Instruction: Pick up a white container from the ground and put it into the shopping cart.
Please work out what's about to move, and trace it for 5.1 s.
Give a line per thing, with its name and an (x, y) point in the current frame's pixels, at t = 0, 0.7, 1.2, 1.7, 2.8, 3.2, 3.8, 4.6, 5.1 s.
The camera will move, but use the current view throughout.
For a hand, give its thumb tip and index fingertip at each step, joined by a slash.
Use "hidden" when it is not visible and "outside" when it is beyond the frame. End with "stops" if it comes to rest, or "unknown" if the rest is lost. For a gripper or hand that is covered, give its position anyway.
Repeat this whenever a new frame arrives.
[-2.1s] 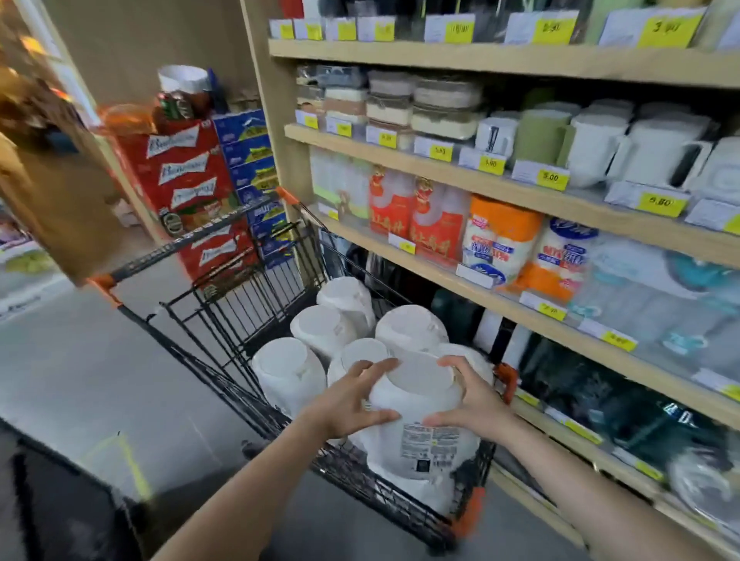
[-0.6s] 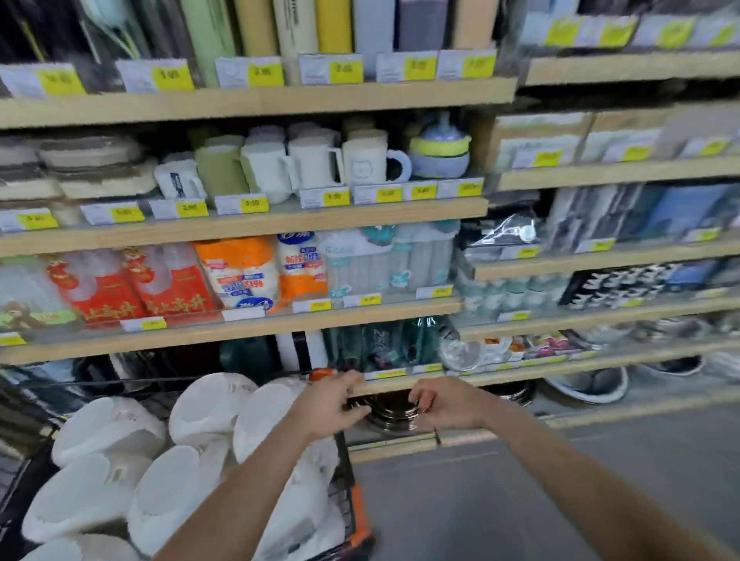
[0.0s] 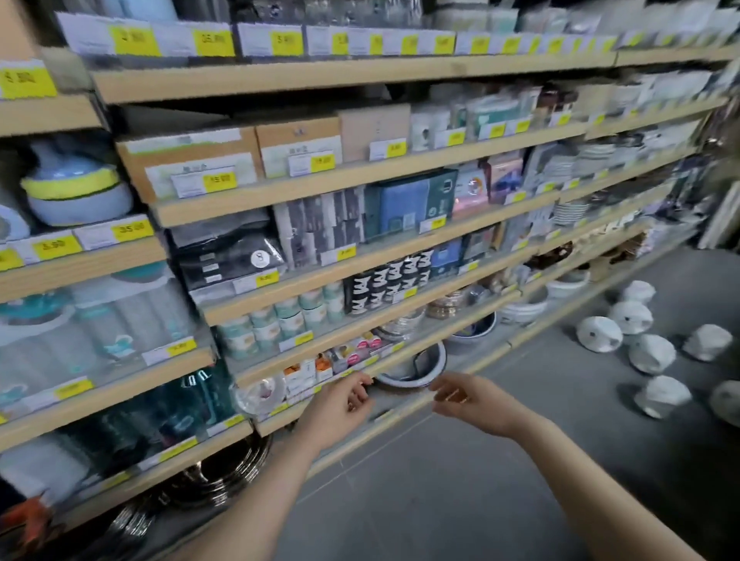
white plastic detergent container: (599, 334) (599, 334) (599, 334) (599, 334) (599, 334) (600, 330) (648, 254) (629, 225) (631, 259)
left hand: (372, 400)/(373, 383) (541, 283)/(543, 275) (621, 261)/(620, 256) (663, 238)/(663, 229) (597, 322)/(607, 301) (598, 327)/(601, 312) (643, 255)/(649, 233) (647, 228)/(620, 205) (661, 264)/(621, 234)
right hand: (432, 406)/(428, 394) (600, 306)/(599, 302) (690, 283)/(690, 279) (720, 259)/(720, 252) (614, 326)/(617, 309) (606, 329)/(606, 316) (662, 254)/(658, 234) (655, 224)/(631, 204) (656, 251)/(630, 231)

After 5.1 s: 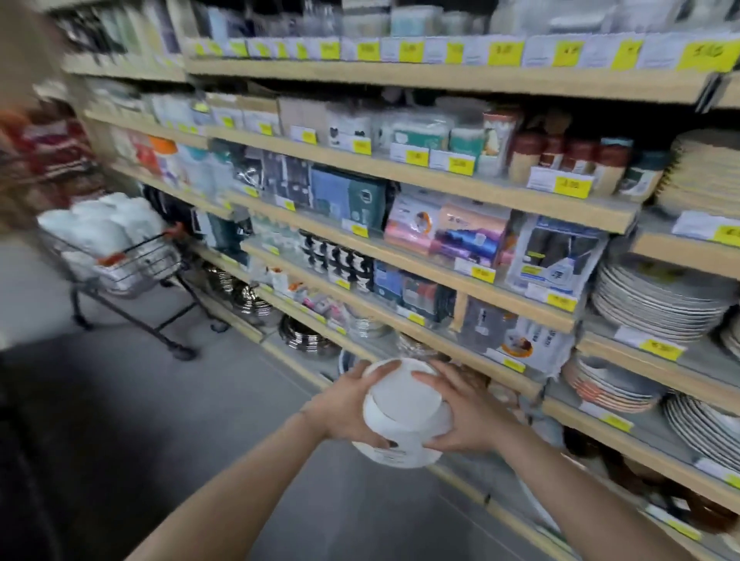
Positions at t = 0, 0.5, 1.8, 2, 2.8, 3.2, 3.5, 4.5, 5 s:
white plastic detergent container: (402, 413) (223, 375) (53, 251) (42, 239) (12, 198) (24, 187) (56, 173) (93, 174) (94, 174)
left hand: (391, 445)/(396, 357) (203, 396)/(203, 324) (34, 249)/(27, 225) (22, 231)/(15, 214) outside (4, 179)/(13, 164) (33, 165)/(46, 155) (64, 175)/(72, 179) (68, 169)/(80, 169)
right hand: (422, 438)/(410, 367) (233, 381)/(213, 328) (39, 238)/(42, 223) (29, 222)/(34, 211) outside/(7, 175) (8, 179)/(22, 165) (35, 166)/(52, 156) (77, 170)/(93, 158) (66, 171)/(82, 169)

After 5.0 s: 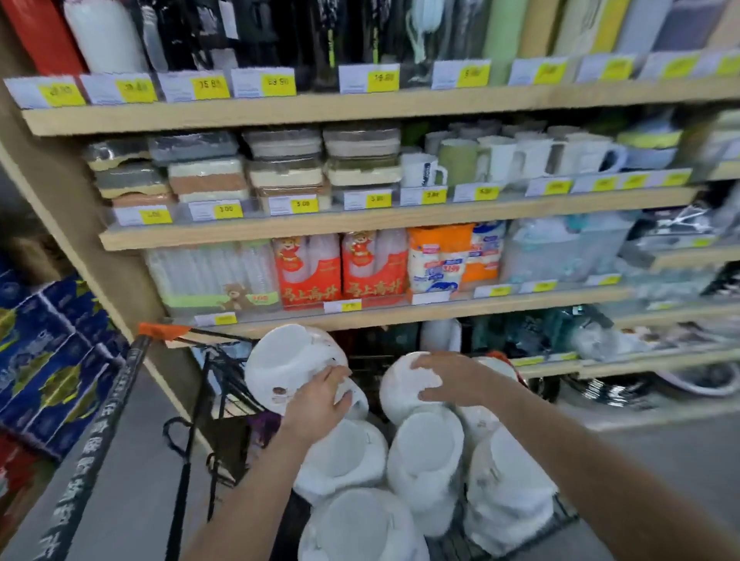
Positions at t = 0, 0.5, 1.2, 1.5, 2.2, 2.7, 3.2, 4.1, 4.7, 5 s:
left hand: (353, 388)/(349, 371) (600, 420)/(605, 415) outside outside outside outside outside outside outside outside
right hand: (417, 389)/(408, 361) (686, 446)/(675, 440) outside outside outside outside outside outside outside outside

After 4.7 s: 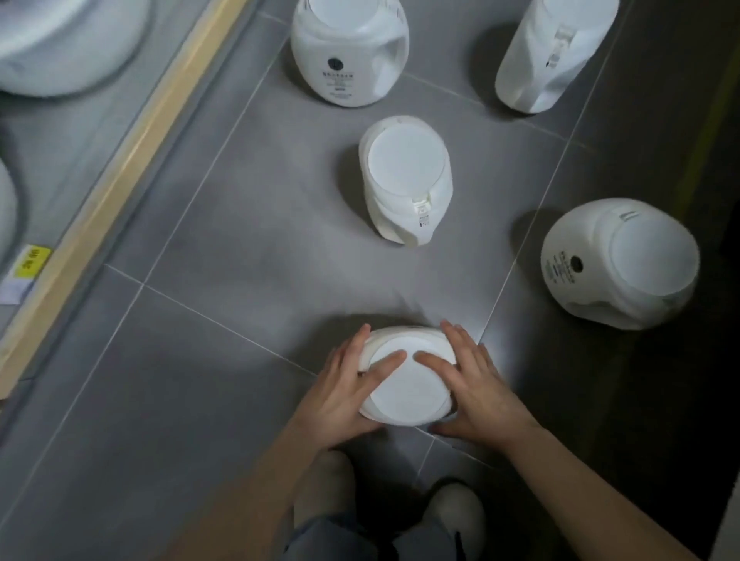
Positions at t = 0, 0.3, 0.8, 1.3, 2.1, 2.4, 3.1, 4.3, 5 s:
left hand: (397, 419)/(401, 346) (383, 433)/(395, 359) unknown
right hand: (422, 427)/(413, 347) (412, 440)/(413, 354) unknown

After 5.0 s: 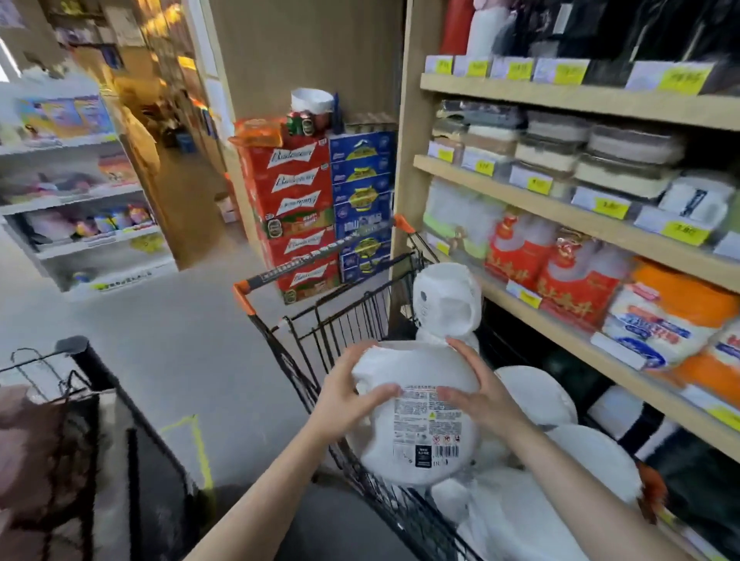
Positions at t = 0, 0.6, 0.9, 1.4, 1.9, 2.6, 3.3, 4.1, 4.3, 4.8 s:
white plastic detergent container: (413, 412) (430, 320) (425, 313) (409, 305) (402, 313) hidden hidden hidden hidden hidden
left hand: (397, 383)/(382, 346) (415, 333)/(416, 292) (407, 329)/(416, 291) (391, 316)/(408, 283) (453, 303)/(469, 289) outside unknown
right hand: (433, 394)/(442, 338) (431, 337)/(451, 301) (424, 342)/(447, 311) (412, 330)/(431, 296) (466, 350)/(484, 335) outside unknown

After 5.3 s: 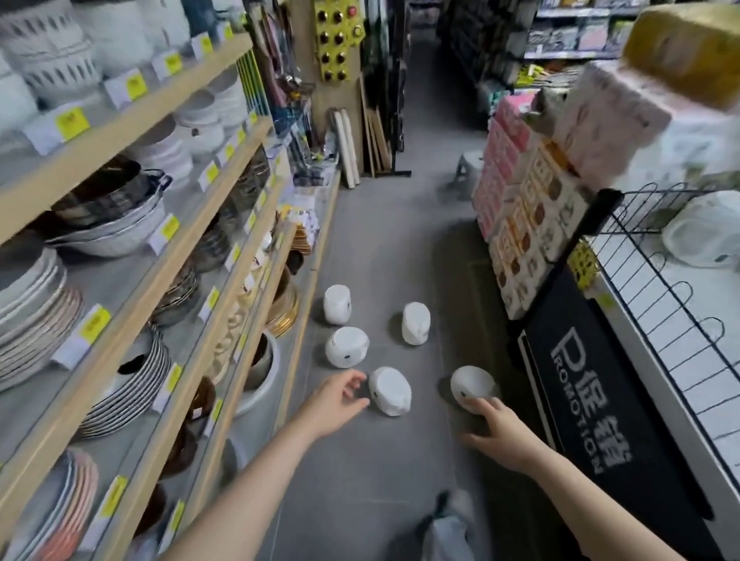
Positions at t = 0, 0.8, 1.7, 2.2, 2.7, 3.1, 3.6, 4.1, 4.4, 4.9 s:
white plastic detergent container: (474, 387) (474, 387) (441, 401) (445, 326) (410, 321) (349, 433) outside hidden hidden hidden
left hand: (367, 399)/(365, 380) (441, 384)/(449, 366) (433, 404)/(440, 374) (439, 331)/(438, 292) (425, 339)/(391, 288) (378, 464)/(298, 423) unknown
right hand: (458, 435)/(462, 396) (471, 392)/(475, 368) (446, 406)/(447, 380) (455, 328)/(449, 297) (438, 327)/(410, 285) (400, 428)/(331, 408) unknown

